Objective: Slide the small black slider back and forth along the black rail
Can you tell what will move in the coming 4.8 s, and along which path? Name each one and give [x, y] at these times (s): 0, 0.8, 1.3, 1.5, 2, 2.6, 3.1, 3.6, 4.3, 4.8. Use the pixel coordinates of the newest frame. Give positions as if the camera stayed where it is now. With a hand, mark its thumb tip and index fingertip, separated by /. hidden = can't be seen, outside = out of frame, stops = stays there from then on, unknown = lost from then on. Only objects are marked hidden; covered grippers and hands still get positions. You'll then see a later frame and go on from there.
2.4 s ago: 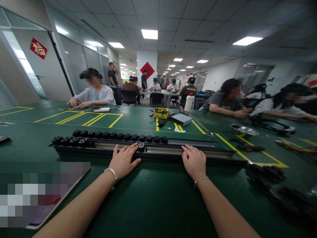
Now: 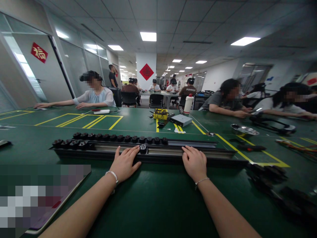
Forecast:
left hand: [140, 162]/[141, 149] [143, 156]/[141, 147] [143, 157]/[143, 148] stops

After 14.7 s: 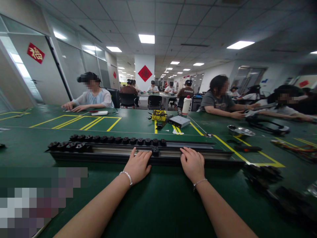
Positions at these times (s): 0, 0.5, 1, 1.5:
left hand: [150, 165]/[153, 154] [151, 165]/[153, 153] [151, 165]/[153, 154] [156, 162]/[154, 156]

